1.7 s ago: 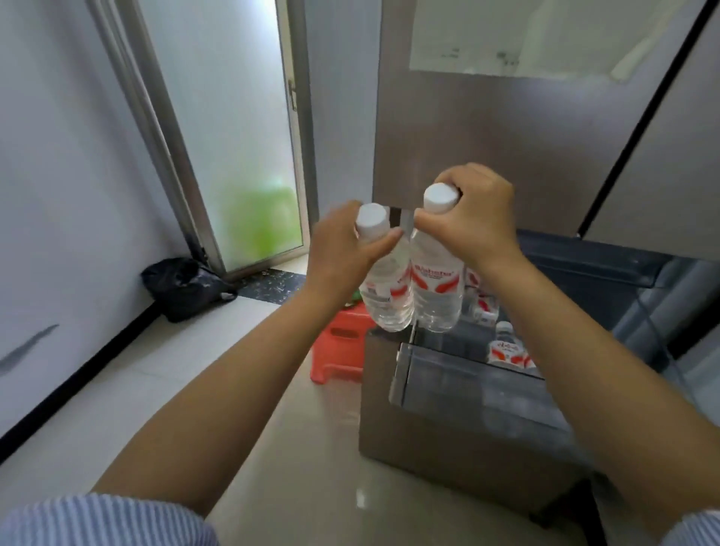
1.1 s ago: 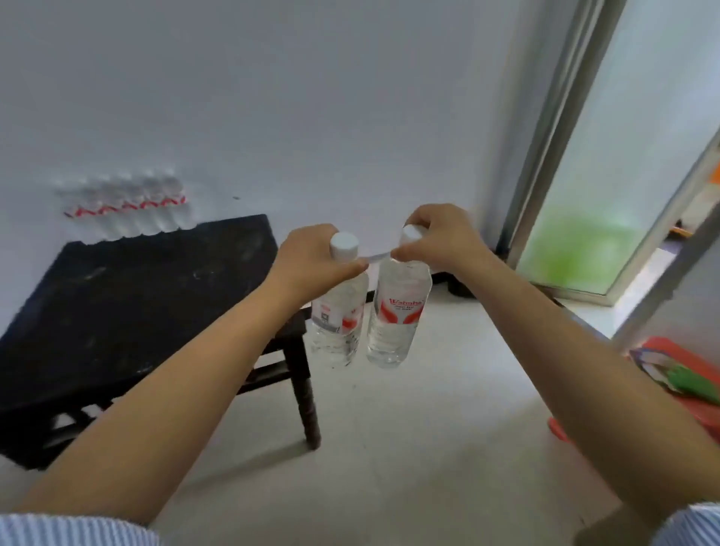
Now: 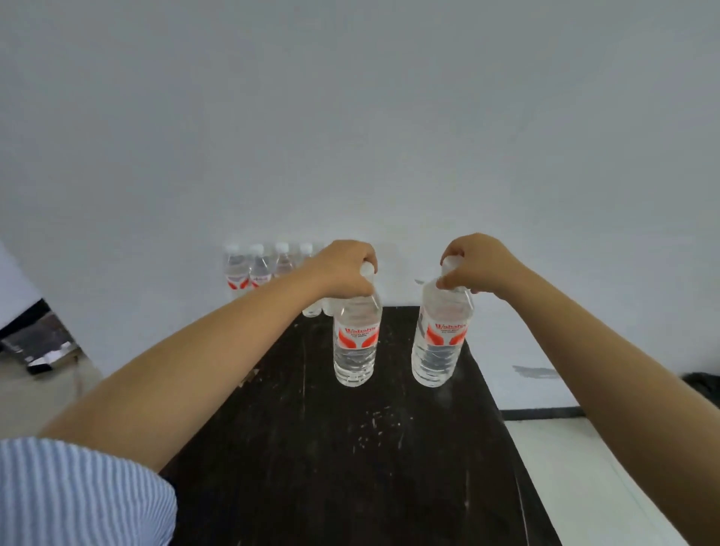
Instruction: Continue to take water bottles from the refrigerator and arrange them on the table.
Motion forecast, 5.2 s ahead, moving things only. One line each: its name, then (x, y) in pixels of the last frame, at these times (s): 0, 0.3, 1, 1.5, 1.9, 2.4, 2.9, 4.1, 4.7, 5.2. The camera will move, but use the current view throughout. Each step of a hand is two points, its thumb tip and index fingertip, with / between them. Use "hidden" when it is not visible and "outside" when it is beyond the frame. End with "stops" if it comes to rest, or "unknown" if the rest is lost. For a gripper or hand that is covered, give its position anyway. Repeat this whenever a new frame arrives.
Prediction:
clear water bottle with red label: (357, 332) (374, 292) (374, 292) (376, 285) (378, 272) stops
clear water bottle with red label: (441, 329) (417, 288) (396, 277) (398, 271) stops
left hand: (373, 287)/(378, 268) (377, 247)/(386, 238) (378, 253)/(383, 248) (383, 241)/(385, 240) (509, 250)/(513, 253) unknown
right hand: (432, 282)/(438, 262) (413, 252)/(422, 242) (393, 255)/(396, 247) (421, 259)/(426, 253) (603, 260)/(593, 252) unknown

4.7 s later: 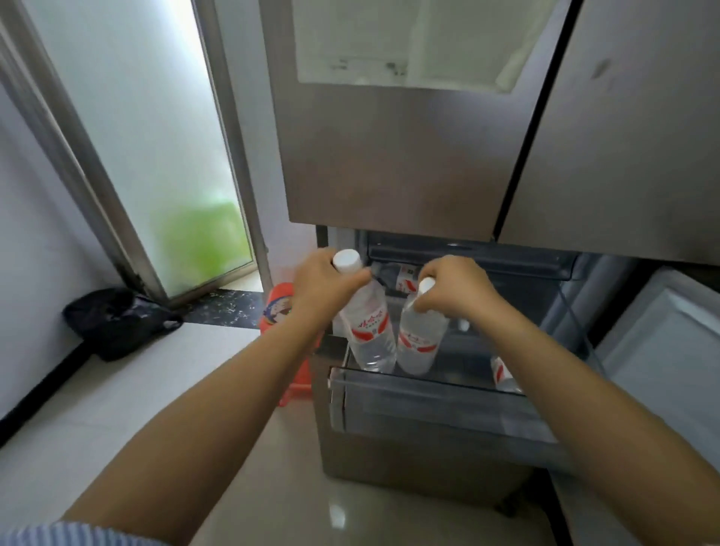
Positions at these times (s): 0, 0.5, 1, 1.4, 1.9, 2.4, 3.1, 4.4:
left hand: (367, 270)/(352, 268) outside unknown
right hand: (411, 307)/(413, 293) outside unknown

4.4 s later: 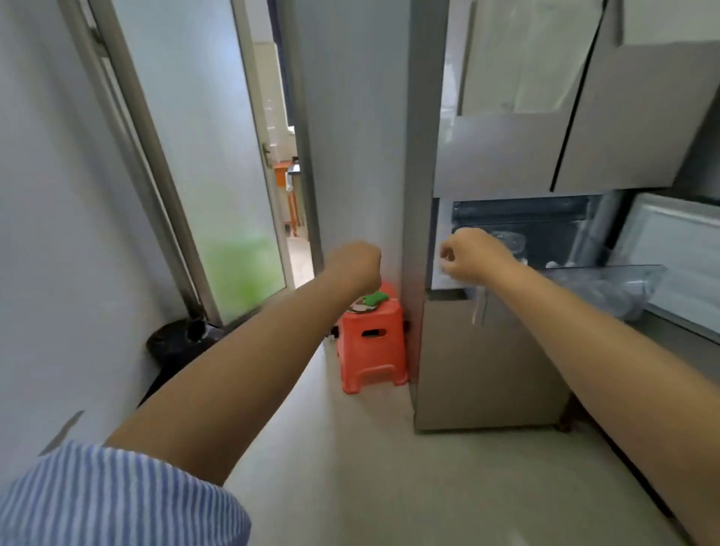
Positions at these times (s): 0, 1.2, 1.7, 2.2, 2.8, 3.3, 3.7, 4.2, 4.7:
clear water bottle with red label: hidden (574, 286) (543, 282) (539, 286) (493, 222) (343, 333) outside hidden hidden
clear water bottle with red label: hidden (575, 260) (561, 271) (559, 285) (516, 220) (392, 263) outside hidden hidden
left hand: (363, 270)/(366, 269) (506, 268)/(501, 272) (512, 270)/(504, 278) (511, 276)/(512, 275) (490, 201)/(483, 200) (345, 269)/(336, 270) outside unknown
right hand: (448, 261)/(443, 262) (555, 277)/(576, 274) (533, 276)/(539, 279) (535, 275)/(538, 274) (504, 200)/(509, 199) (360, 221)/(382, 219) outside unknown

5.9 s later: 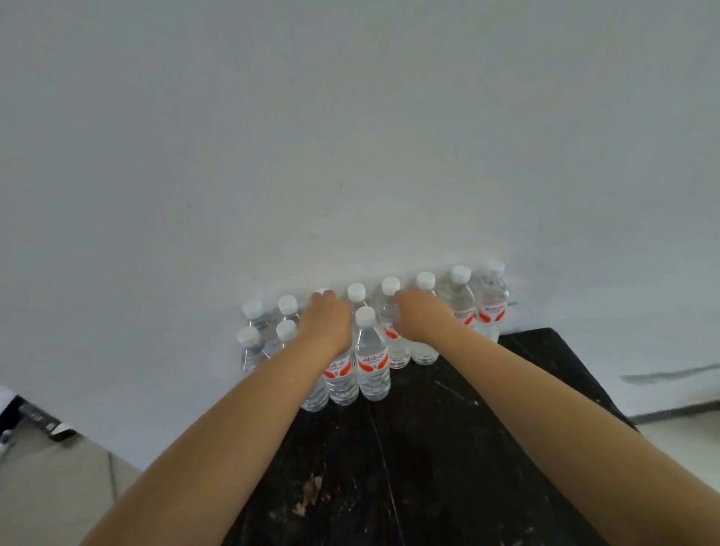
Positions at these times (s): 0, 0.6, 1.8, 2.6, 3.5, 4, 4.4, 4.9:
clear water bottle with red label: (340, 366) hidden hidden hidden hidden hidden hidden (331, 341)

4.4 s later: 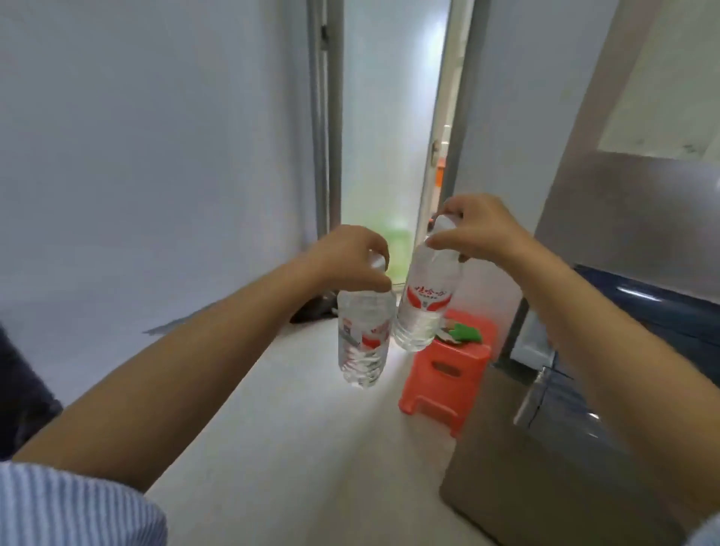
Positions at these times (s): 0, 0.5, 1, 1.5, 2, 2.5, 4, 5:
clear water bottle with red label: (364, 326) outside outside outside outside outside hidden hidden
clear water bottle with red label: (429, 290) outside outside outside outside outside hidden hidden
left hand: (392, 276)/(392, 259) outside outside outside outside outside (369, 364)/(377, 360) (558, 334)/(553, 334)
right hand: (424, 239)/(428, 220) outside outside outside outside outside (475, 430)/(487, 429) (571, 339)/(589, 331)

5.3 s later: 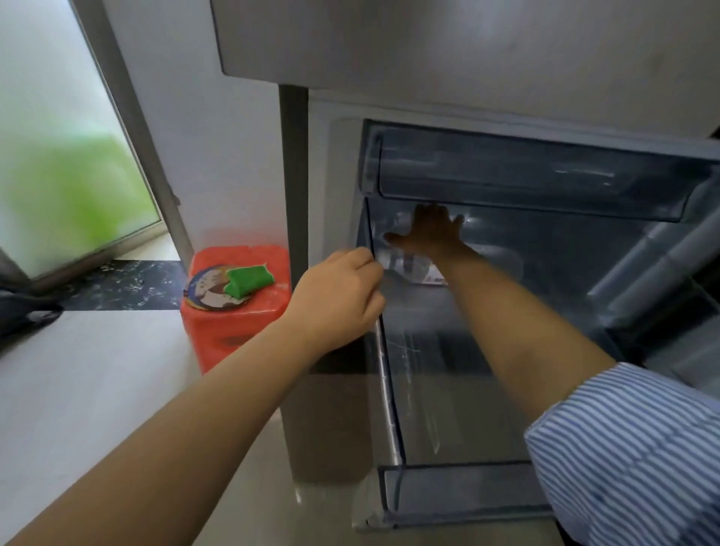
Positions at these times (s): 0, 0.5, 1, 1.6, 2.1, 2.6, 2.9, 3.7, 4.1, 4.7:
clear water bottle with red label: (450, 267) (450, 267) (506, 451) (526, 419) (418, 276) hidden hidden hidden hidden hidden
clear water bottle with red label: (428, 225) (456, 313) (519, 392) (569, 388) (592, 331) hidden hidden hidden hidden hidden
left hand: (378, 292)/(365, 301) (385, 292)/(381, 279) (481, 444)/(446, 430) (488, 397)/(497, 405) (496, 144)/(439, 157) unknown
right hand: (384, 239)/(418, 206) (442, 334)/(471, 315) (536, 400)/(510, 364) (526, 394)/(491, 363) (548, 266)/(550, 244) unknown

